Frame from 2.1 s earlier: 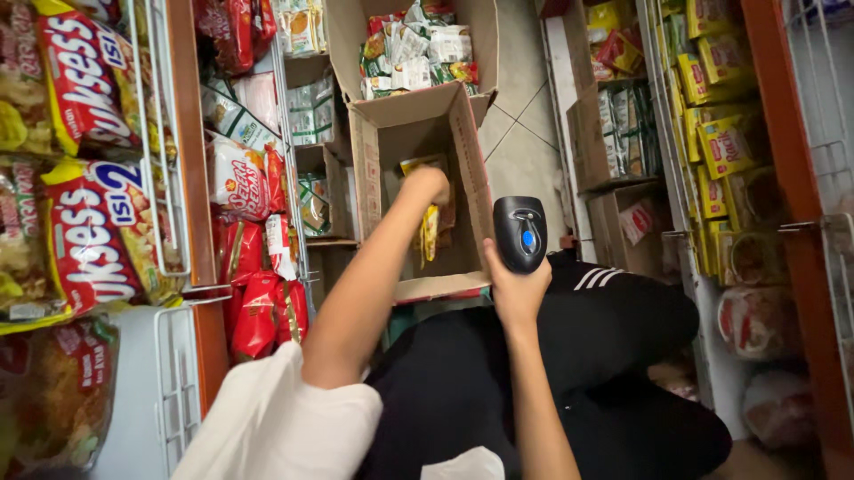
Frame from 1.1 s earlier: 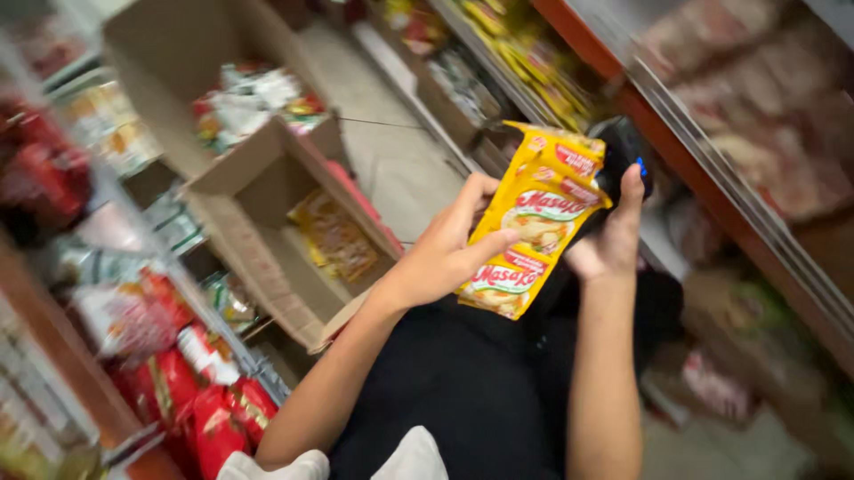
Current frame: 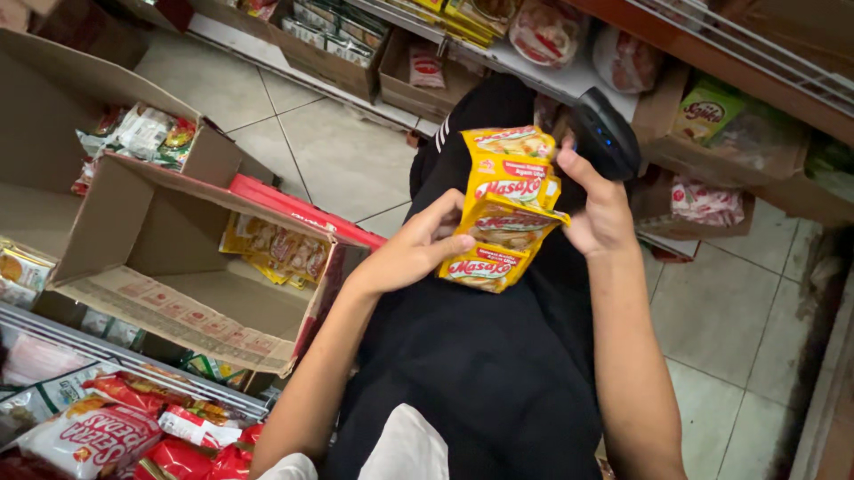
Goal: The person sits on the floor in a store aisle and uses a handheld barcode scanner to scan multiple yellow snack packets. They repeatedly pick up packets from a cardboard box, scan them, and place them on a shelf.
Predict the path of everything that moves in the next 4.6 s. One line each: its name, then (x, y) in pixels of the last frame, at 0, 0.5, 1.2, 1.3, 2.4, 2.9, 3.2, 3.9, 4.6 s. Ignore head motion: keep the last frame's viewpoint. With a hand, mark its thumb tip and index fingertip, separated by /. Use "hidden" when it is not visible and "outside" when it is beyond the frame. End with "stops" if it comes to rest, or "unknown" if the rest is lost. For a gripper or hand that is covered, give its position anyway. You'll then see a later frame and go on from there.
black handheld barcode scanner: (600, 133) (590, 146) (608, 144) (610, 146) (570, 189) (551, 240) (532, 249) (566, 184) (596, 202)
strip of yellow Masako sachets: (504, 209) (487, 203) (498, 170) (507, 174) (486, 216) (478, 218) stops
left hand: (474, 239)/(479, 221) (469, 179)/(477, 177) (498, 168)/(490, 112) (507, 182)/(504, 126) (451, 189)/(458, 186) (470, 226)/(468, 204) (467, 223)/(467, 196) (473, 246)/(468, 218) (465, 224)/(460, 189)
right hand: (561, 156)/(569, 141) (527, 186)/(544, 146) (575, 163)/(578, 154) (588, 165)/(578, 153) (516, 226)/(534, 181) (568, 276)/(562, 236) (557, 286)/(549, 245) (542, 204)/(518, 180) (567, 240)/(580, 216)

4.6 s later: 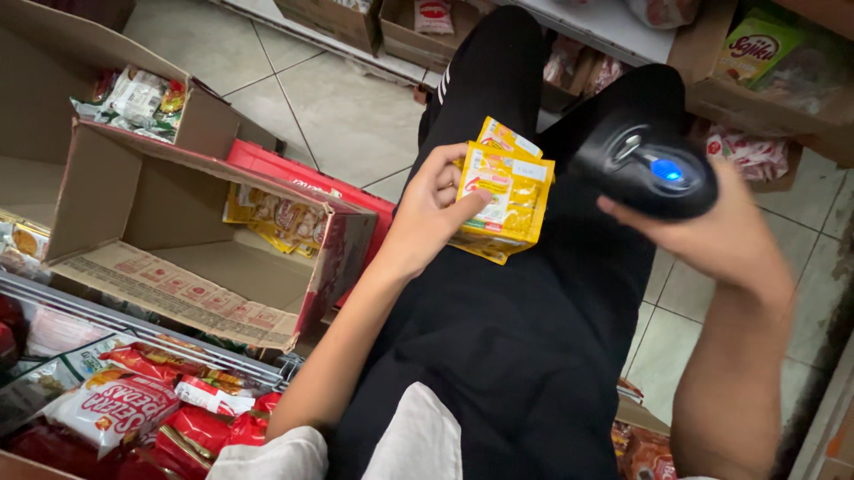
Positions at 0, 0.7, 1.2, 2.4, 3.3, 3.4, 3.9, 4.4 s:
black handheld barcode scanner: (647, 167) (592, 202) (617, 199) (649, 112) (649, 132) (645, 127) (630, 142) (652, 164)
strip of yellow Masako sachets: (502, 192) (504, 189) (507, 185) (516, 172) (514, 155) (514, 157) (503, 169) (511, 172)
left hand: (487, 196)/(480, 153) (496, 205)/(490, 154) (491, 201)/(484, 152) (473, 227)/(458, 193) (492, 146)/(480, 119) (490, 144)/(480, 117) (476, 159)/(481, 102) (482, 173)/(484, 114)
right hand: (609, 213)/(626, 182) (610, 244)/(596, 197) (636, 251)/(626, 190) (576, 167)/(593, 133) (566, 166)/(597, 119) (569, 163)/(597, 116) (574, 184)/(583, 146) (610, 207)/(631, 160)

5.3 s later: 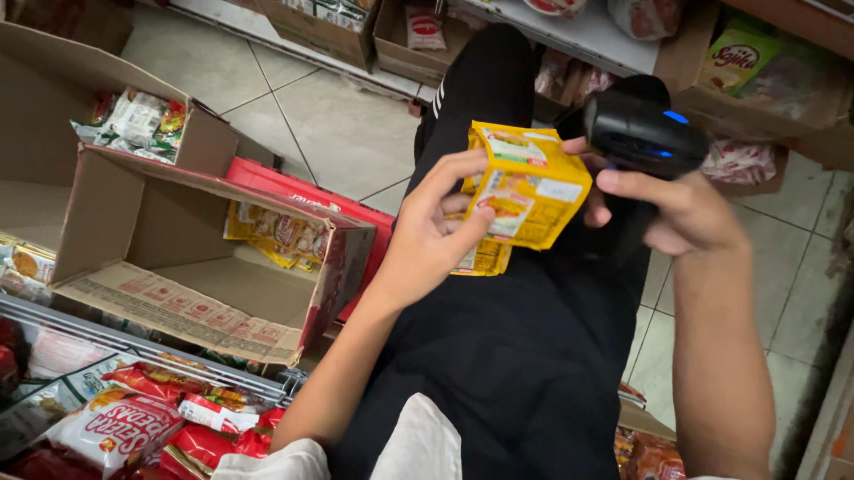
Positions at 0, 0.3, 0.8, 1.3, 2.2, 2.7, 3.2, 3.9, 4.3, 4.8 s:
black handheld barcode scanner: (643, 139) (654, 131) (602, 187) (596, 205) (670, 125) (632, 167) (592, 213) (686, 103) (637, 147) (576, 188)
strip of yellow Masako sachets: (520, 195) (529, 189) (498, 198) (498, 196) (541, 162) (518, 178) (507, 174) (539, 184) (505, 209) (500, 207)
left hand: (486, 210)/(491, 164) (493, 207)/(495, 159) (496, 186)/(489, 139) (503, 192)/(497, 152) (498, 192)/(511, 184) (520, 162)/(523, 132) (509, 166)/(513, 138) (516, 188)/(523, 165) (513, 163)/(515, 126) (504, 167)/(501, 129)
right hand: (601, 181)/(577, 147) (616, 182)/(604, 124) (614, 231)/(601, 171) (624, 255)/(608, 196) (631, 174)/(621, 121) (594, 220)/(601, 167) (616, 255)/(611, 195) (634, 150)/(629, 90) (589, 205)/(590, 171) (604, 226)/(595, 174)

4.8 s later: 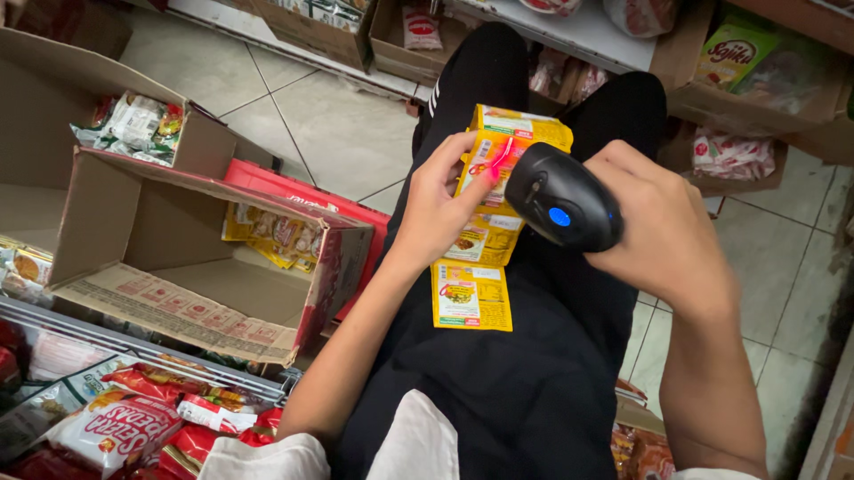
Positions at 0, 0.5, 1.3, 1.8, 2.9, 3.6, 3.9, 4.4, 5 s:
black handheld barcode scanner: (562, 199) (551, 203) (595, 164) (651, 98) (566, 163) (602, 137) (609, 119) (575, 147) (547, 165)
strip of yellow Masako sachets: (488, 216) (481, 214) (479, 218) (495, 203) (470, 206) (477, 206) (488, 194) (466, 207) (463, 208)
left hand: (493, 177)/(490, 140) (489, 171)/(483, 139) (480, 164)/(477, 131) (484, 177)/(482, 152) (484, 148)/(479, 106) (483, 157)/(477, 116) (474, 187)/(476, 166) (463, 147)/(463, 117) (465, 144)/(467, 119)
right hand: (589, 237)/(580, 186) (580, 241)/(570, 187) (555, 207)/(582, 137) (604, 142)/(584, 90) (582, 215)/(589, 152) (552, 183)/(560, 139) (560, 171)/(551, 111) (535, 203)/(532, 165) (565, 212)/(570, 156)

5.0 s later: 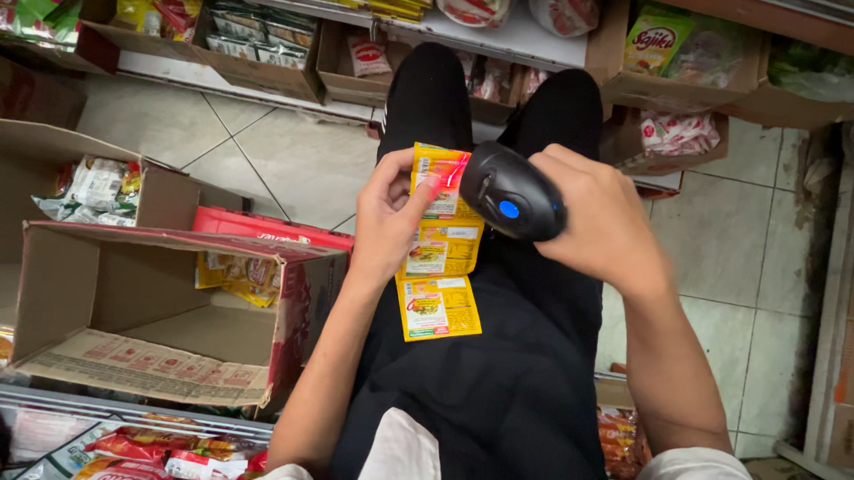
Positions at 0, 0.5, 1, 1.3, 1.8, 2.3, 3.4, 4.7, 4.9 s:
black handheld barcode scanner: (511, 192) (496, 201) (573, 130) (582, 122) (569, 146) (535, 171) (580, 137) (577, 147) (542, 159)
strip of yellow Masako sachets: (442, 240) (439, 240) (454, 227) (469, 213) (455, 217) (446, 229) (450, 225) stops
left hand: (435, 181)/(434, 158) (438, 180)/(435, 157) (440, 177)/(437, 152) (459, 213)/(456, 185) (432, 169)/(444, 141) (442, 180)/(441, 149) (445, 185)/(439, 156) (458, 170)/(450, 134) (454, 168)/(445, 135)
right hand: (536, 234)/(530, 182) (519, 240)/(512, 187) (535, 174)/(527, 130) (546, 166)/(522, 128) (529, 203)/(520, 149) (547, 212)/(539, 161) (535, 186)/(531, 124) (535, 200)/(534, 151) (532, 197)/(536, 157)

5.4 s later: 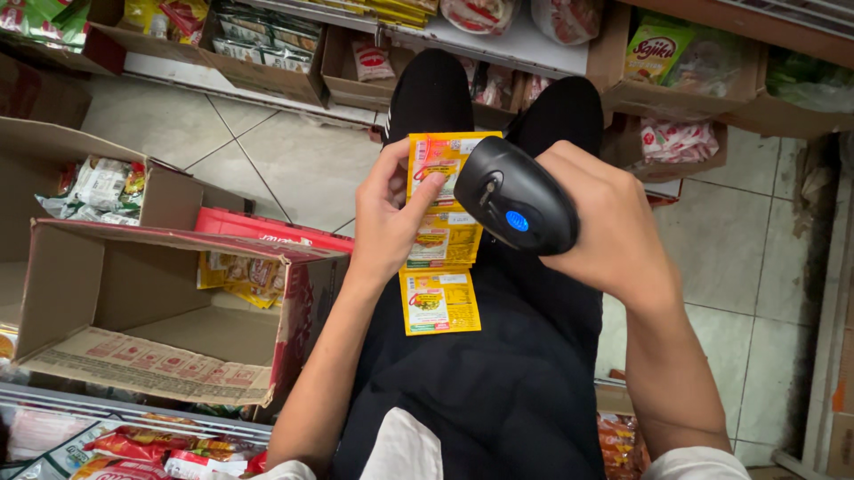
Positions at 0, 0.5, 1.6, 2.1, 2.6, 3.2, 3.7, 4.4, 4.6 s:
black handheld barcode scanner: (515, 196) (513, 199) (577, 121) (528, 171) (512, 192) (517, 199) (517, 200) (568, 126) (574, 121)
strip of yellow Masako sachets: (443, 232) (440, 231) (465, 216) (443, 207) (440, 203) (444, 200) (444, 198) (460, 205) (465, 201)
left hand: (441, 177)/(431, 143) (436, 178)/(422, 142) (441, 198)/(449, 181) (433, 173)/(426, 137) (436, 174)/(424, 136) (441, 180)/(428, 140) (440, 182)/(428, 139) (449, 202)/(446, 180) (449, 202)/(443, 192)
right hand: (537, 241)/(534, 184) (535, 243)/(530, 181) (543, 164)/(526, 117) (505, 226)/(502, 186) (536, 233)/(528, 172) (532, 228)/(531, 180) (534, 232)/(530, 178) (535, 179)/(530, 127) (536, 172)/(536, 121)

